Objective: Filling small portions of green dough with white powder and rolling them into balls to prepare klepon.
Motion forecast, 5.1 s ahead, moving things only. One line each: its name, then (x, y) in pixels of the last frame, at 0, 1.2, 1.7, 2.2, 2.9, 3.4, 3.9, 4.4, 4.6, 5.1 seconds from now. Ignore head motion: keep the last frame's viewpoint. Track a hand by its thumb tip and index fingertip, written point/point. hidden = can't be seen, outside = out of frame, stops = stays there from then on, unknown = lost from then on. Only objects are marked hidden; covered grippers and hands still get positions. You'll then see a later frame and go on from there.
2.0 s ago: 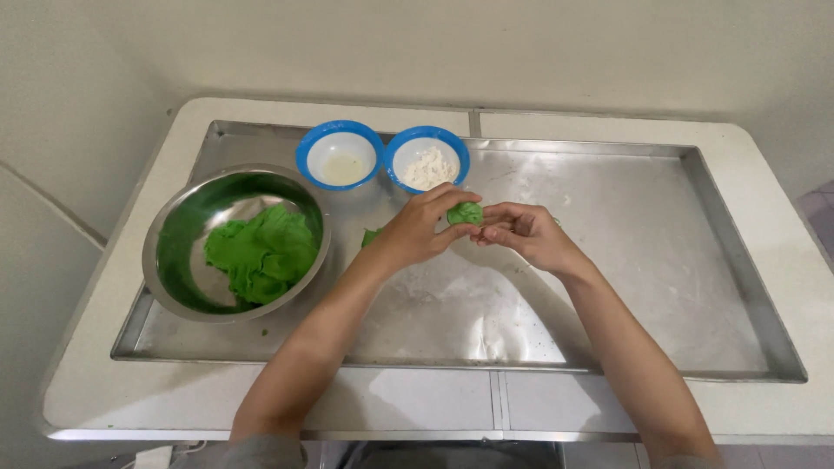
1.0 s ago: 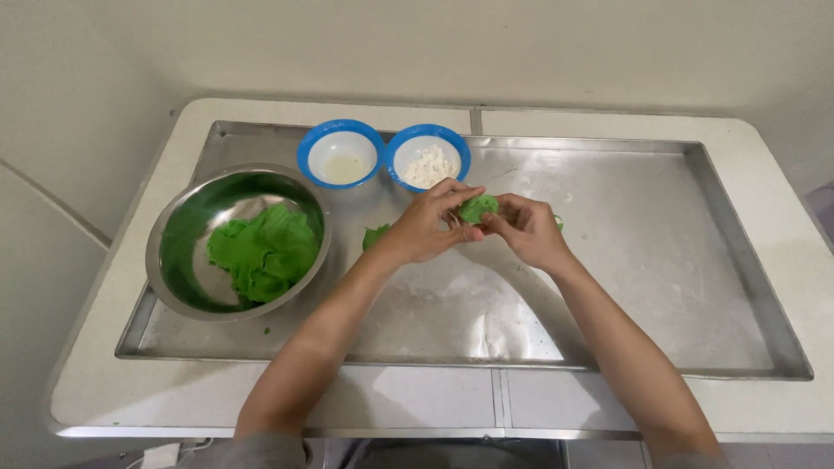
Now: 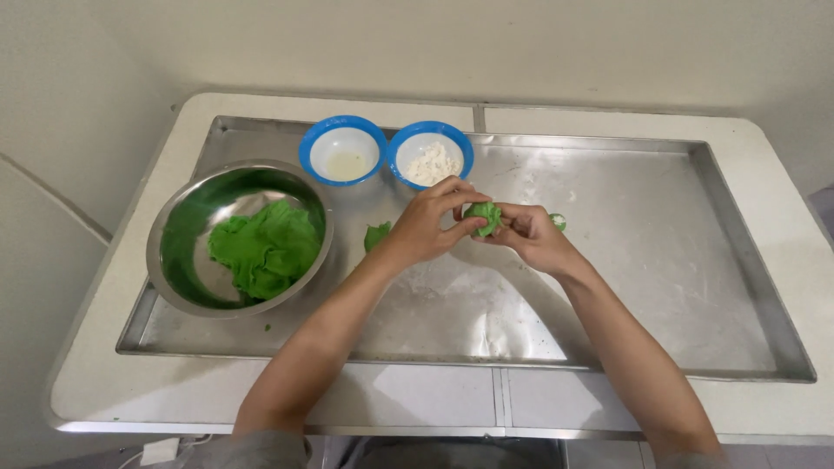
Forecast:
green dough ball: (485, 218) (488, 213) (493, 204) (492, 226) (505, 231) (532, 218) (519, 218) (513, 216) (510, 215) (504, 217)
left hand: (484, 222)/(490, 201) (478, 226)/(491, 198) (477, 226)/(482, 192) (486, 228)/(494, 206) (489, 230)/(496, 208) (431, 195)/(438, 187) (440, 192)/(447, 192) (436, 185)/(442, 189) stops
right hand: (489, 228)/(470, 206) (517, 195)/(480, 195) (494, 215)/(493, 187) (495, 232)/(487, 187) (467, 235)/(473, 204) (493, 212)/(503, 205) (483, 217)/(493, 195) (482, 219)/(499, 224) (477, 218)/(499, 228) (485, 216)/(503, 235)

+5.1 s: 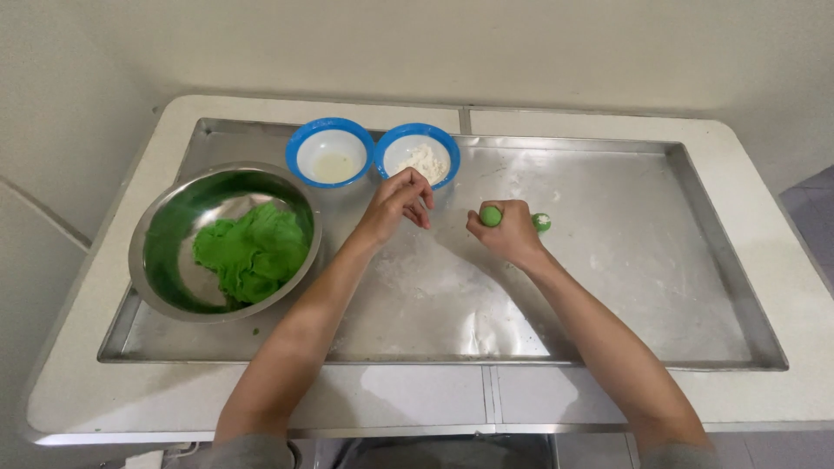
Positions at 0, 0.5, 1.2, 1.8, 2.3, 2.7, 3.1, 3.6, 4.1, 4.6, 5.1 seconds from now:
green dough ball: (490, 216) (492, 215) (469, 203) (453, 210) (442, 217) (431, 197) (444, 211) (482, 193) (503, 200) (460, 208) (454, 208)
left hand: (424, 181)/(431, 193) (424, 182)/(432, 195) (428, 198)/(429, 189) (449, 211)/(445, 199) (439, 207)/(438, 231) (425, 191)/(424, 202) (448, 228)/(438, 209) (407, 243)/(402, 227) (386, 234)/(379, 213) (448, 221)/(453, 196) (449, 213)/(449, 196)
right hand: (471, 215)/(489, 234) (477, 204)/(496, 238) (462, 216)/(469, 186) (456, 217)/(456, 199) (468, 212)/(464, 211) (466, 211)/(471, 201) (468, 214)/(447, 210) (487, 200)/(480, 178) (518, 198)/(496, 185) (466, 225)/(469, 204) (509, 201)/(489, 193)

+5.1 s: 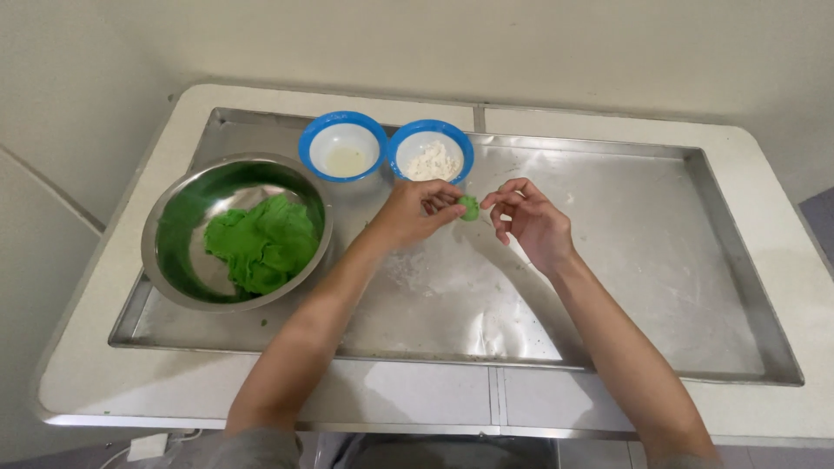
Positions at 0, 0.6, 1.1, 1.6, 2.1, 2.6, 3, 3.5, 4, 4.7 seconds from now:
green dough ball: (468, 207) (462, 203) (477, 216) (467, 211) (461, 202) (458, 186) (463, 193) (461, 191) (460, 191) (481, 211)
left hand: (462, 212)/(463, 195) (457, 205)/(460, 189) (473, 217)/(474, 202) (464, 212)/(467, 199) (460, 203)/(462, 191) (455, 185)/(453, 171) (461, 195)/(461, 180) (459, 195)/(457, 178) (459, 194)/(460, 179) (457, 195)/(468, 178)
right hand: (524, 203)/(503, 193) (526, 198)/(505, 193) (526, 206)/(494, 217) (508, 210)/(483, 208) (488, 235)/(468, 211) (490, 225)/(473, 192) (488, 225)/(471, 196) (491, 216)/(479, 198) (485, 217)/(493, 209) (475, 223)/(475, 204)

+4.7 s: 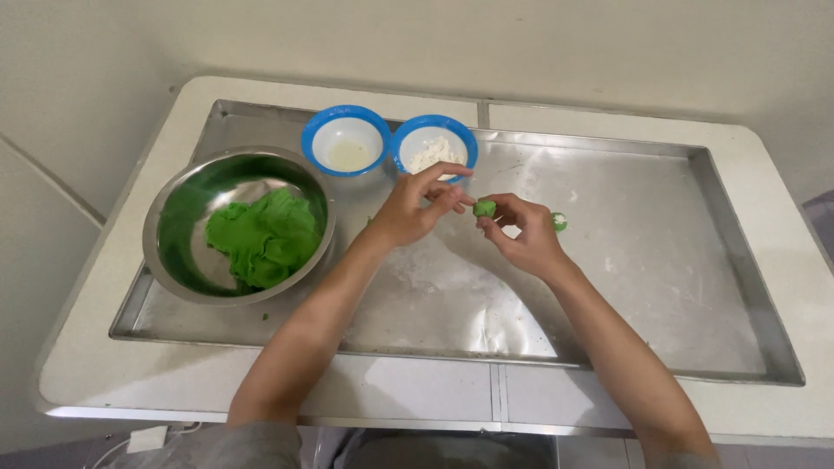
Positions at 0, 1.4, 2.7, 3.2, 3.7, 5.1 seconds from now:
green dough ball: (485, 208) hidden (483, 245) (483, 245) (483, 245) hidden
left hand: (462, 192)/(473, 174) (409, 219)/(393, 216) (430, 153)/(432, 146) (418, 201)/(410, 195) (413, 202)/(409, 196) (426, 202)/(429, 212)
right hand: (479, 221)/(480, 202) (450, 221)/(460, 196) (486, 190)/(478, 180) (441, 167)/(434, 165) (442, 154)/(442, 159) (494, 254)/(492, 246)

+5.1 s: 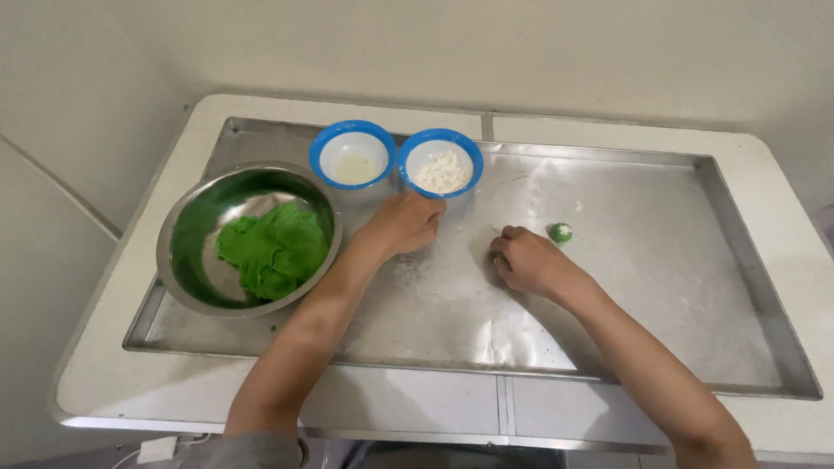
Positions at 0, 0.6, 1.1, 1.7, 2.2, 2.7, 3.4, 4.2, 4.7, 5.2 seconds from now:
irregular green dough lump: (387, 251) (387, 251) (387, 251) (387, 251) (387, 251) (387, 251) (387, 251) (387, 251) (395, 244) (403, 237)
left hand: (432, 214)/(435, 223) (423, 221)/(424, 225) (416, 224)/(417, 226) (415, 222)/(416, 219) (416, 222)/(419, 216) (413, 222)/(421, 222) (414, 224)/(420, 227) (417, 222)/(419, 225) (444, 251)/(445, 225) (409, 262)/(407, 222)
right hand: (500, 265)/(498, 256) (490, 236)/(497, 209) (469, 224)/(483, 196) (459, 232)/(474, 198) (443, 258)/(441, 226) (464, 271)/(470, 238) (451, 267)/(455, 235) (452, 242)/(461, 213) (463, 263)/(470, 234) (487, 272)/(496, 241)

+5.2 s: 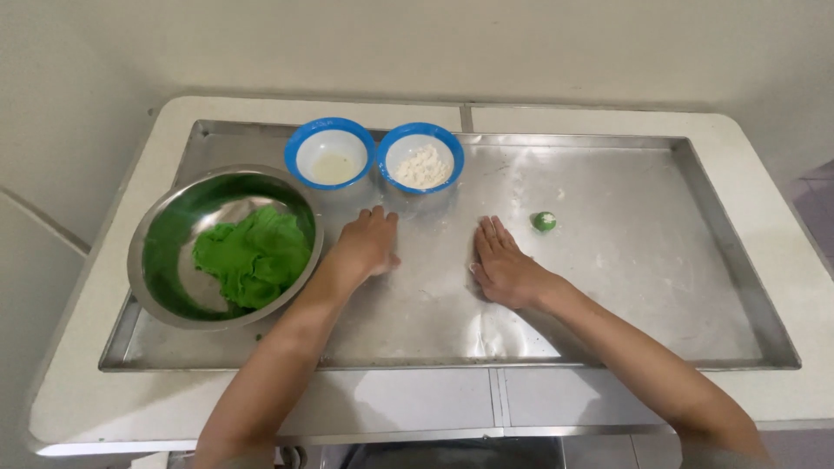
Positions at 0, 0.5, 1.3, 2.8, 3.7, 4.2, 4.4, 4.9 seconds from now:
irregular green dough lump: (388, 240) (396, 230) (392, 200) (390, 209) (405, 202) (396, 203) (398, 207) (400, 227)
left hand: (394, 261)/(391, 221) (393, 241)/(400, 216) (393, 173)/(412, 188) (391, 161)/(410, 203) (406, 167)/(422, 194) (407, 211)/(429, 206) (429, 206)/(423, 214) (412, 224)/(401, 236)
right hand: (474, 267)/(481, 234) (457, 237)/(464, 210) (465, 266)/(466, 233) (438, 259)/(435, 232) (471, 218)/(481, 193) (434, 261)/(425, 232) (459, 227)/(465, 203) (495, 238)/(489, 214)

